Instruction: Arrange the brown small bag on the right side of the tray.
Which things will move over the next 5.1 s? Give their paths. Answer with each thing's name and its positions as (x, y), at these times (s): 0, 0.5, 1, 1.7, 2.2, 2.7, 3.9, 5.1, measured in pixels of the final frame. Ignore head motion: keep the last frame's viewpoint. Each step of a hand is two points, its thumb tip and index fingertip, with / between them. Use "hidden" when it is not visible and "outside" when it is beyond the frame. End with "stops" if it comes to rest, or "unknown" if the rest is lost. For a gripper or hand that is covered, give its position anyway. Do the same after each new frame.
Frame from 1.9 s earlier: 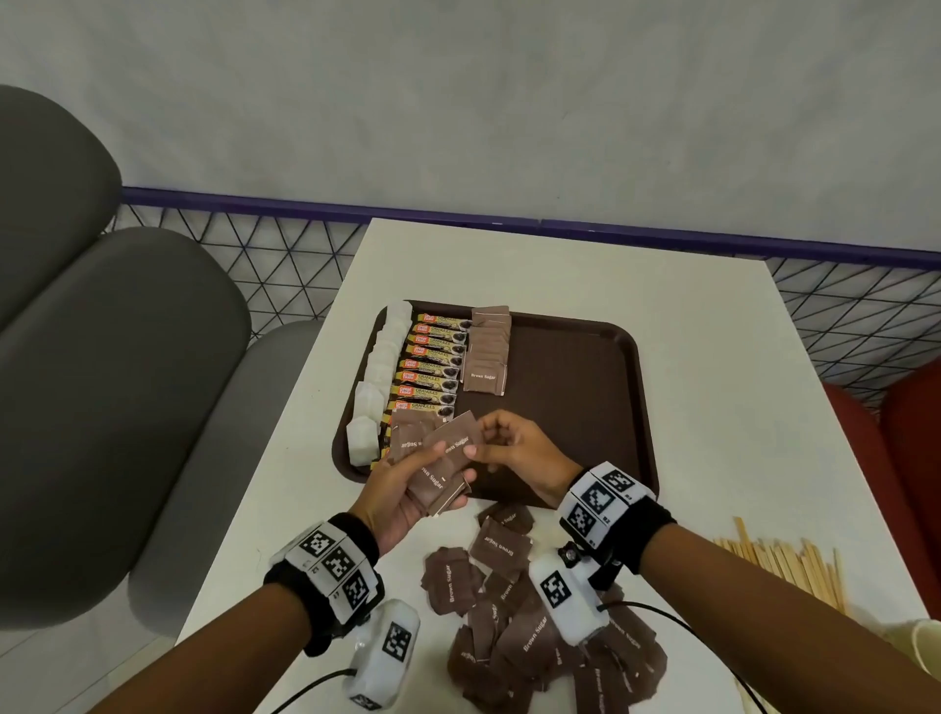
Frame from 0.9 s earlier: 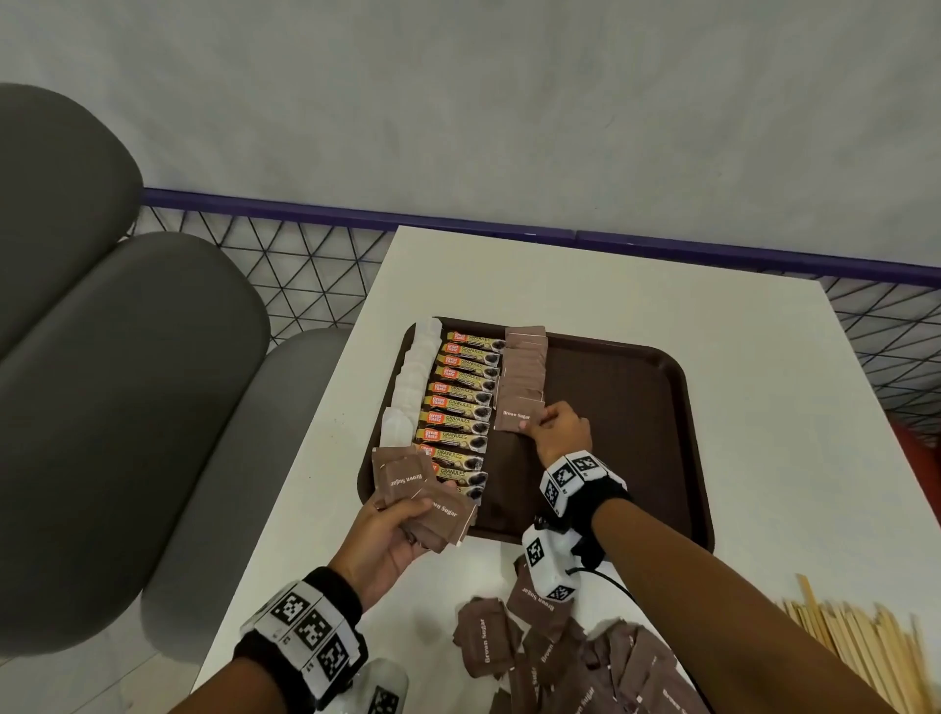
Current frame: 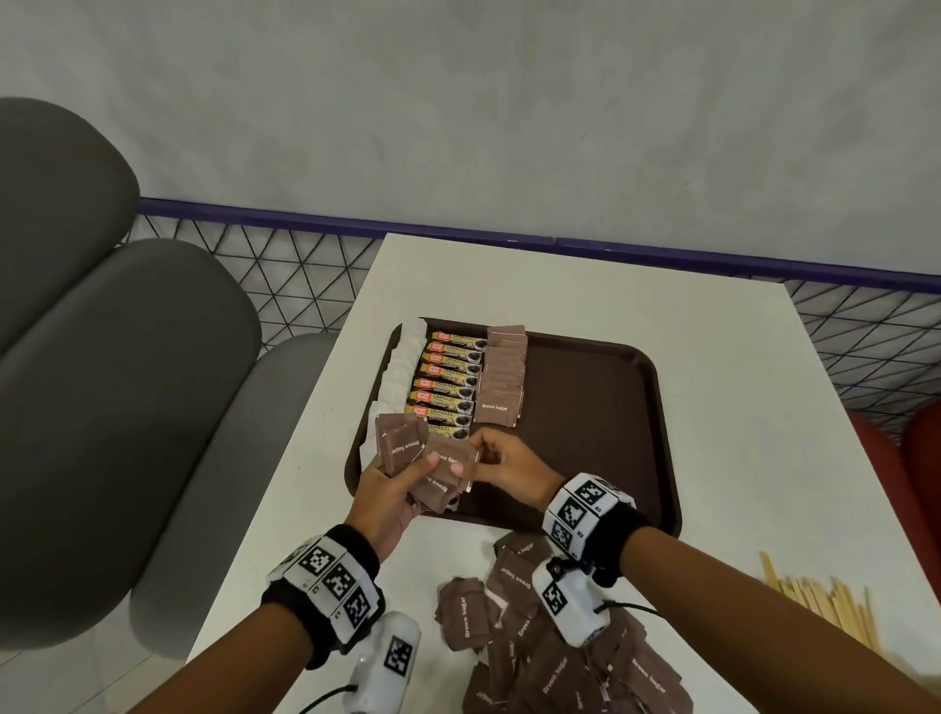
bunch of brown sugar packets: (418, 459) (408, 461) (399, 459) (398, 446) (393, 454) (393, 455) (400, 455) (401, 468)
brown sugar packet: (451, 459) (501, 411) (493, 410) (496, 410) hidden hidden hidden hidden
brown sugar packet: hidden hidden hidden (439, 469) (490, 433) (501, 422) (495, 418) hidden
brown sugar packet: hidden hidden hidden hidden hidden hidden (433, 448) (492, 431)
left hand: (436, 454)/(434, 431) (412, 449)/(417, 428) (403, 447)/(406, 428) (421, 454)/(419, 422) (400, 438)/(404, 421) (396, 443)/(402, 427) (423, 450)/(424, 427) (395, 452)/(413, 438)
right hand: (452, 467)/(462, 456) (511, 417)/(515, 409) (504, 420)/(509, 409) (441, 444)/(450, 439) (496, 428)/(505, 416) (512, 427)/(520, 421) (433, 457)/(434, 446) (500, 424)/(510, 408)

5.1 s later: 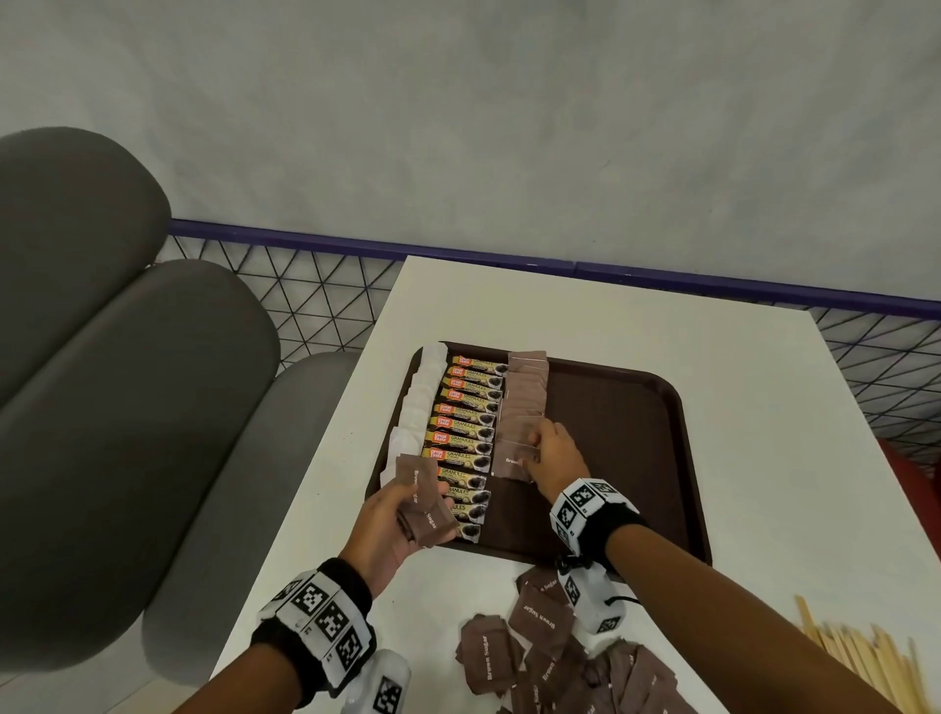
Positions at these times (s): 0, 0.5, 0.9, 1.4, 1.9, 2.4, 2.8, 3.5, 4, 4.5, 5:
brown sugar packet: hidden (444, 478) (461, 480) (523, 455) (508, 471) (510, 475) (512, 479) hidden hidden hidden hidden
brown sugar packet: hidden hidden hidden hidden hidden (440, 482) (491, 436) (515, 480) (512, 486) hidden hidden
brown sugar packet: hidden hidden hidden hidden hidden hidden (420, 512) (435, 500) (454, 488) (471, 486) (519, 492)
left hand: (418, 482)/(436, 468) (451, 491)/(453, 475) (447, 493)/(446, 475) (420, 499)/(429, 478) (421, 496)/(432, 474) (432, 490)/(438, 474) (428, 490)/(435, 473) (424, 487)/(433, 472) (438, 482)/(443, 473) (452, 487)/(457, 472) (437, 515)/(440, 491)
right hand: (522, 453)/(532, 436) (455, 454)/(464, 454) (462, 472)/(465, 467) (533, 450)/(530, 440) (524, 460)/(520, 454) (471, 459)/(474, 458) (496, 445)/(510, 442) (527, 472)/(528, 465) (501, 455)/(508, 447) (484, 486)/(482, 476) (534, 488)/(538, 486)

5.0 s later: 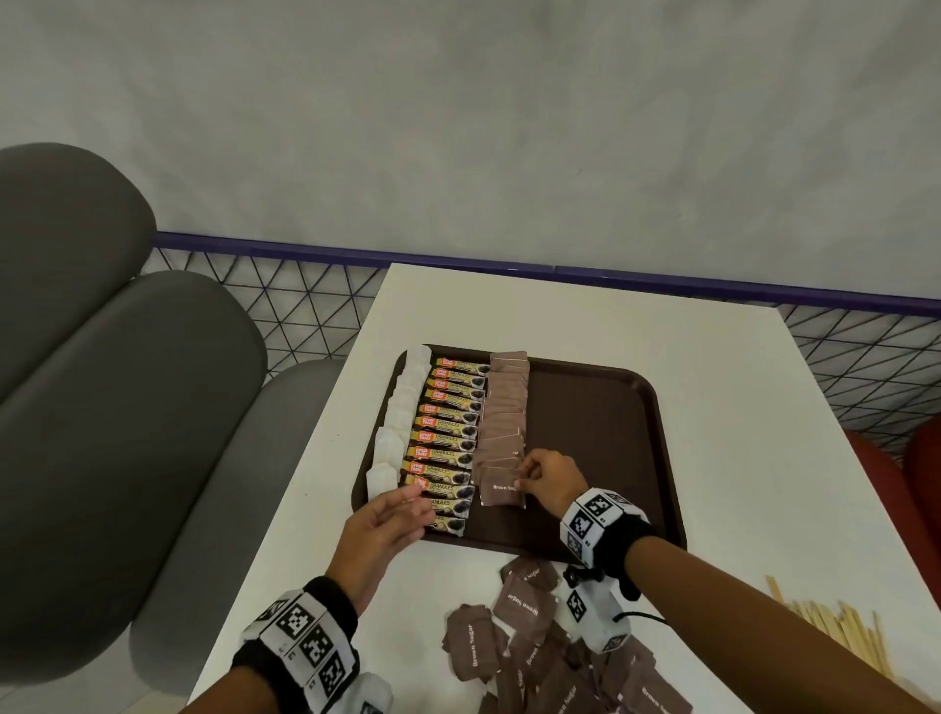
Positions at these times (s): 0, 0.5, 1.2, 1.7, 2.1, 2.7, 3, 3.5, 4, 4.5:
pile of brown sugar packets: (548, 655) (548, 655) (567, 697) (537, 699) (533, 702) (539, 711) (551, 708) stops
handful of brown sugar packets: hidden hidden hidden (513, 619) (503, 620) (497, 625) (506, 618) (502, 555) (500, 544) (472, 538)
left hand: (421, 508)/(424, 485) (446, 612)/(454, 585) (511, 713)/(510, 602) (523, 680)/(504, 602) (503, 674)/(494, 607) (504, 659)/(506, 612) (483, 622)/(488, 592) (513, 532)/(495, 490) (504, 522)/(506, 508) (493, 540)/(494, 507)
right hand: (516, 482)/(520, 479) (526, 484)/(536, 468) (609, 699)/(602, 607) (520, 690)/(535, 581) (513, 659)/(521, 588) (512, 657)/(502, 592) (527, 634)/(509, 606) (503, 595)/(477, 557) (503, 516)/(511, 500) (484, 500)/(484, 492)

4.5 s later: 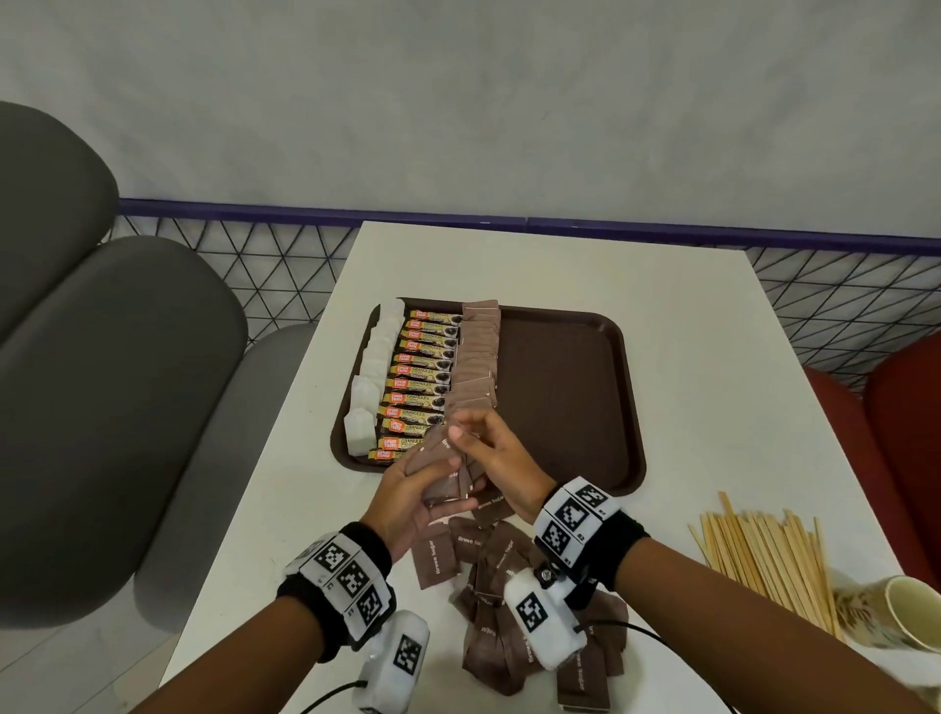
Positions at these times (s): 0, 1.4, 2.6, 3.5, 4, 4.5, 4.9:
handful of brown sugar packets: (441, 464) (381, 469) (374, 461) (387, 455) (381, 457) (386, 459) (391, 462)
brown sugar packet: hidden hidden hidden (409, 462) (453, 435) (464, 453) (464, 453)
left hand: (460, 464)/(462, 437) (393, 480)/(397, 445) (382, 460)/(387, 434) (399, 461)/(394, 433) (381, 452)/(392, 436) (389, 460)/(391, 443) (393, 461)/(393, 443)
right hand: (451, 428)/(451, 422) (483, 431)/(488, 419) (475, 435)/(481, 425) (445, 426)/(451, 420) (460, 430)/(468, 416) (475, 447)/(472, 441) (471, 443)/(476, 422)

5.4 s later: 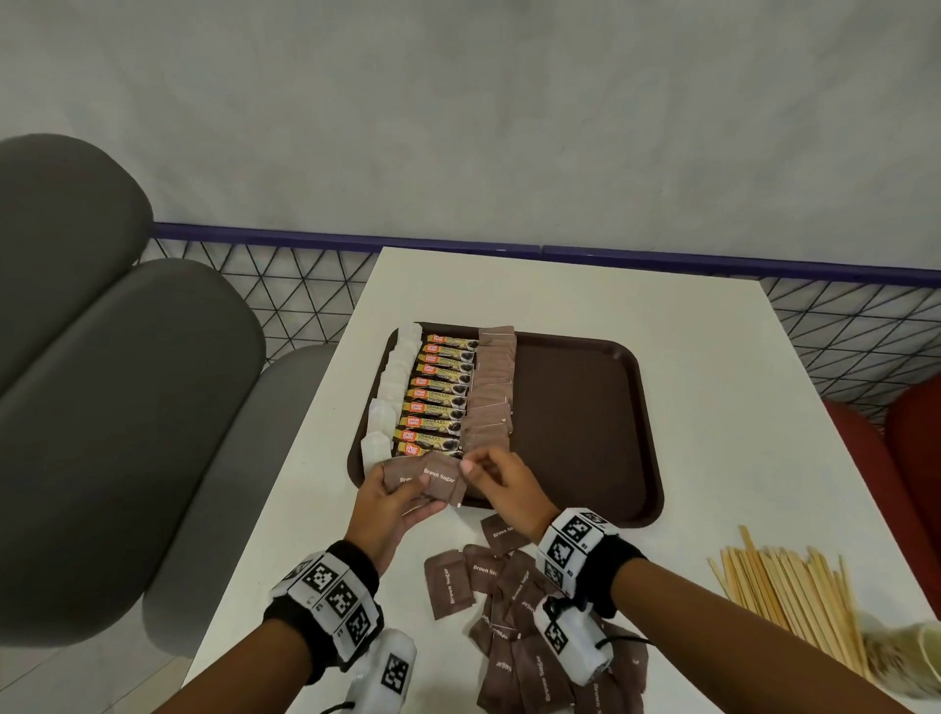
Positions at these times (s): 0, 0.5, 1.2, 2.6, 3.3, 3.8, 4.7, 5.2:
pile of brown sugar packets: (532, 633) (532, 633) (532, 633) (532, 633) (532, 633) (532, 633) (512, 629) (506, 632)
brown sugar packet: (444, 477) (484, 419) (536, 344) (533, 339) (533, 339) (533, 339) hidden hidden
brown sugar packet: hidden (444, 434) (412, 407) (464, 401) (534, 351) stops
left hand: (425, 475)/(421, 458) (441, 429)/(452, 422) (404, 402)/(410, 393) (449, 399)/(451, 393) (427, 423)/(428, 417) (436, 472)/(440, 461) (471, 628)/(475, 559) (488, 678)/(475, 562)
right hand: (462, 463)/(461, 465) (486, 423)/(484, 422) (551, 346)/(553, 340) (479, 403)/(484, 394) (540, 354)/(544, 351) (540, 356)/(549, 345) (557, 646)/(530, 554) (522, 671)/(477, 536)

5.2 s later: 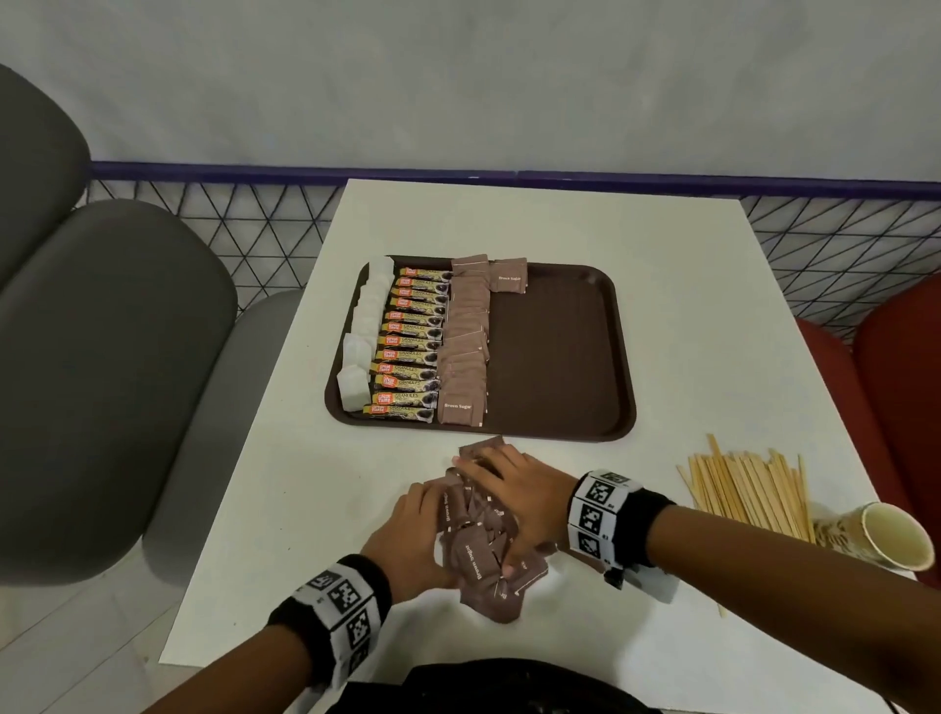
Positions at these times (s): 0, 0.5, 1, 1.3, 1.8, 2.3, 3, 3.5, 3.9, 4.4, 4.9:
pile of brown sugar packets: (485, 537) (489, 550) (492, 543) (496, 545) (511, 546) stops
thick bunch of brown sugar packets: hidden (469, 514) (470, 506) (463, 493) (472, 462) (462, 456) (457, 468) (449, 463) (451, 459) (429, 446) (402, 421)
brown sugar packet: hidden hidden hidden hidden hidden hidden hidden (476, 448) (486, 431) (512, 383) (521, 291)
left hand: (470, 578)/(455, 480) (467, 536)/(459, 484) (455, 509)/(459, 488) (460, 494)/(457, 473) (495, 446)/(455, 389) (465, 432)/(480, 429) (479, 471)/(482, 448) (464, 459)/(460, 429) (465, 458)/(464, 425) (448, 447)/(438, 417) (416, 427)/(411, 394)
right hand: (502, 570)/(456, 456) (492, 570)/(453, 459) (489, 541)/(458, 480) (477, 524)/(466, 488) (462, 481)/(445, 457) (459, 453)/(469, 396) (472, 427)/(465, 409) (470, 455)/(486, 434) (490, 419)/(499, 428) (521, 375)/(524, 384) (531, 293)/(528, 287)

